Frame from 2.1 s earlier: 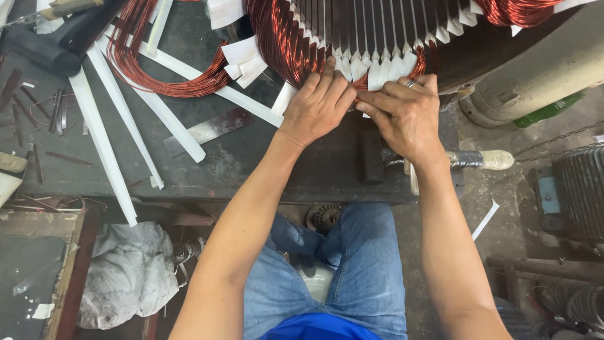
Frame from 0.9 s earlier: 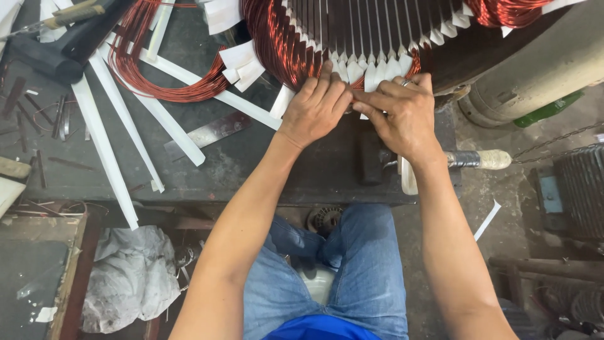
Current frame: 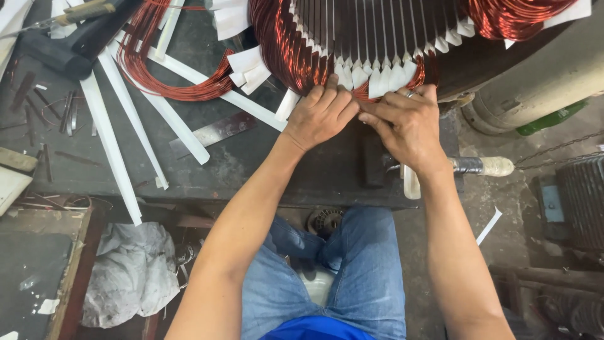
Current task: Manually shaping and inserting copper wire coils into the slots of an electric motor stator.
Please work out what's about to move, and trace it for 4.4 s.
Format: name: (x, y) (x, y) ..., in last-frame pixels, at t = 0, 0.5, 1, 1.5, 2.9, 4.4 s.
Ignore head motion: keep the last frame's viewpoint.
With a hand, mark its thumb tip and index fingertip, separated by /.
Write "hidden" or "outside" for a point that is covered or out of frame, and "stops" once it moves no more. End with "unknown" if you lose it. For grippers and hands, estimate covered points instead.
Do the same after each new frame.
left hand: (356, 102)/(347, 98) (358, 100)/(347, 95) (357, 102)/(348, 97) (355, 102)/(345, 98) (373, 113)/(362, 87) (357, 109)/(353, 97)
right hand: (360, 115)/(364, 114) (358, 108)/(363, 108) (359, 112)/(365, 113) (358, 111)/(363, 109) (380, 111)/(402, 101) (408, 102)/(419, 89)

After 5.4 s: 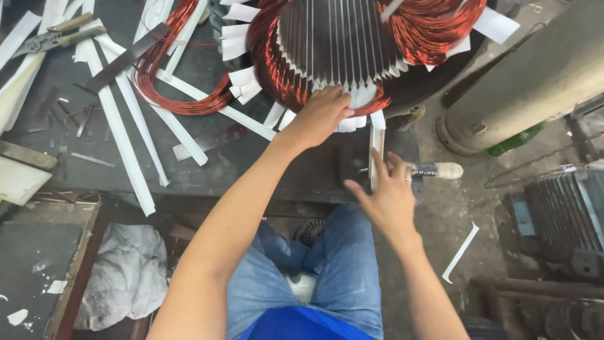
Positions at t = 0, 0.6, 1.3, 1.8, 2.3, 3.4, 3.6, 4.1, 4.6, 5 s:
mallet with taped handle: (415, 169) (415, 169) (415, 169) (425, 198) (395, 164) (358, 154) (374, 154) (345, 158) (353, 160) (342, 159)
cream slot guide strip: (377, 156) (302, 216) (318, 188) stops
cream slot guide strip: hidden (295, 217) (301, 191) stops
left hand: (350, 111)/(349, 106) (347, 112)/(338, 118) (354, 112)/(345, 108) (347, 118)/(346, 119) (339, 117)/(350, 112) (366, 152)/(371, 111) (361, 152)/(363, 122) (357, 154)/(353, 133) (360, 147)/(363, 117) (349, 139)/(356, 121)
right hand: (345, 183)/(373, 151) (294, 277)/(294, 258) (371, 184)/(377, 167) (400, 189)/(405, 179) (379, 143)/(382, 116) (379, 136)/(383, 118) (365, 128)/(366, 97) (335, 136)/(333, 112) (349, 140)/(346, 111) (330, 136)/(332, 106)

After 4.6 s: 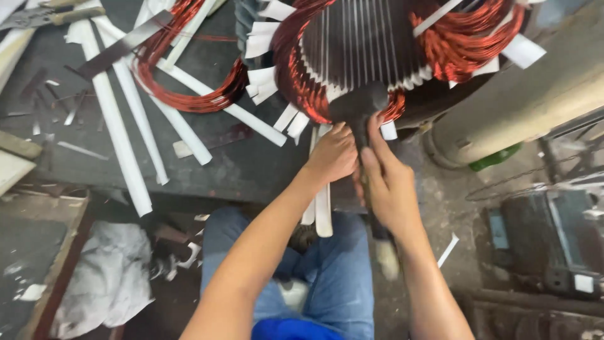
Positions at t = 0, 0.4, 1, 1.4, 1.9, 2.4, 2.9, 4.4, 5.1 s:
mallet with taped handle: (371, 175) (358, 173) (389, 171) (412, 178) (423, 181) (421, 195) stops
cream slot guide strip: (323, 198) (323, 198) (323, 198) (323, 198) (323, 198) (323, 198) (323, 198) (350, 256) (456, 232)
cream slot guide strip: (309, 208) (309, 208) (309, 208) (309, 208) (309, 208) (309, 208) (309, 208) (302, 246) (396, 167)
left hand: (370, 160)/(377, 130) (363, 152)/(372, 135) (347, 146)/(340, 110) (365, 129)/(353, 130) (364, 125)/(355, 125) (354, 132)/(351, 121) (356, 126)/(343, 120) (335, 267)/(328, 267) (397, 174)/(397, 189)
right hand: (372, 154)/(371, 125) (352, 149)/(356, 119) (381, 160)/(383, 132) (403, 164)/(410, 139) (410, 167)/(412, 140) (382, 148)/(384, 134) (368, 122)/(379, 128) (383, 305)/(385, 283) (476, 304)/(477, 288)

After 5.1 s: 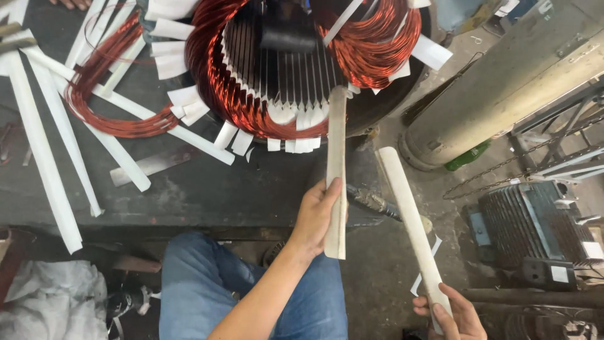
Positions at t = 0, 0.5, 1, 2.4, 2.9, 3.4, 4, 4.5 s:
cream slot guide strip: (413, 231) (393, 168) (392, 149) (347, 73) (344, 62) (335, 65) stops
cream slot guide strip: (336, 172) (347, 148) (343, 131) (330, 54) (331, 51) (326, 52) (313, 59) (313, 59)
left hand: (339, 179)/(342, 194) (352, 150)/(349, 154) (348, 131)/(339, 133) (369, 132)/(348, 66) (362, 94)/(348, 54) (354, 106)/(340, 71) (342, 159)/(335, 184) (342, 107)/(336, 97)
right hand: (437, 304)/(438, 286) (416, 228)/(414, 215) (423, 209)/(415, 193) (366, 161)/(367, 158) (363, 164)/(365, 165) (368, 165)/(369, 166) (371, 162)/(373, 167) (372, 165)/(374, 170)

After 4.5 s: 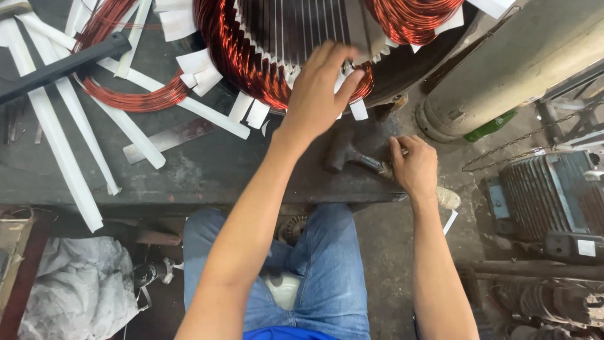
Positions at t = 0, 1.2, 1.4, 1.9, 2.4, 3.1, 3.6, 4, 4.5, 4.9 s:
left hand: (364, 73)/(357, 61) (383, 76)/(363, 28) (382, 76)/(363, 29) (381, 76)/(362, 28) (378, 76)/(360, 30) (378, 75)/(360, 29) (378, 78)/(362, 31) (378, 78)/(359, 33) (380, 74)/(360, 35) (386, 72)/(355, 15)
right hand: (393, 139)/(394, 145) (396, 141)/(397, 151) (397, 141)/(399, 156) (396, 141)/(401, 160) (395, 141)/(394, 152) (395, 142)/(395, 156) (394, 141)/(394, 146) (395, 142)/(394, 149) (394, 139)/(396, 147) (409, 134)/(414, 137)

